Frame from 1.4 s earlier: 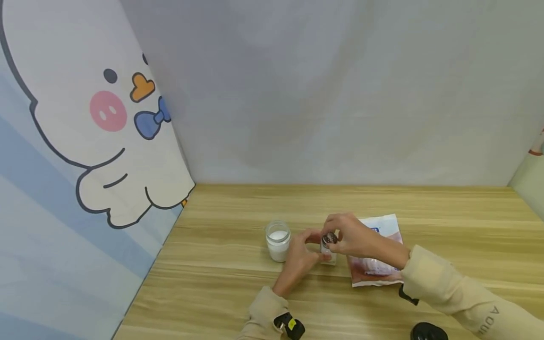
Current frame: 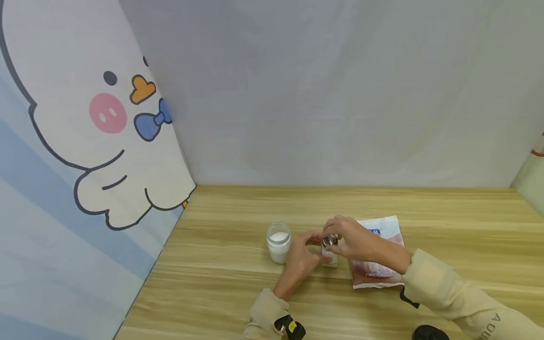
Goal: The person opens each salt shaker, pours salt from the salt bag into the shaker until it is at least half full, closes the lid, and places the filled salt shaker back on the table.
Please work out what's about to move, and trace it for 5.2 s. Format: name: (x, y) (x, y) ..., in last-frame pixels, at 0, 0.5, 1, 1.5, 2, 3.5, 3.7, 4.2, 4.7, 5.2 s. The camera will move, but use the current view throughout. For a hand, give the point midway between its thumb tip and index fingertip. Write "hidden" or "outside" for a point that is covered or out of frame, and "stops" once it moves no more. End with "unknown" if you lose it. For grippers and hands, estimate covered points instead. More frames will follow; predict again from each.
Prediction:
round black jar lid: (430, 334) (430, 334) (430, 334) (430, 334) (430, 334) (430, 334) (430, 334) (430, 334) (430, 334) outside
left hand: (323, 243) (322, 245) (322, 246) (322, 246) (323, 246) (323, 246) (322, 246) (316, 240) (281, 233) (274, 233)
right hand: (317, 239) (319, 239) (319, 240) (318, 245) (319, 243) (319, 243) (324, 246) (359, 268) (399, 319) (403, 335)

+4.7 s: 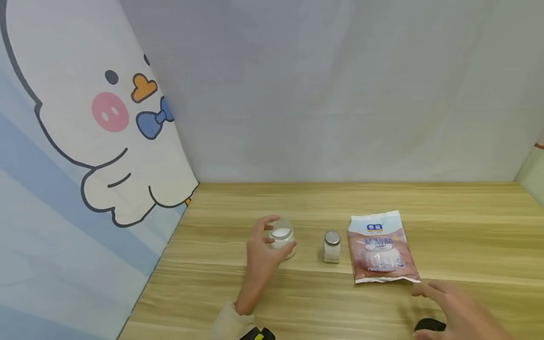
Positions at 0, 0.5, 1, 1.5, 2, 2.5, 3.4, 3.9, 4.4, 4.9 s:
round black jar lid: (431, 328) (428, 330) (407, 304) (351, 258) (319, 224) (289, 220) (280, 224) stops
left hand: (285, 226) (278, 227) stops
right hand: (400, 306) (404, 321) (384, 297) (334, 256) (306, 226) (280, 222) (271, 228) stops

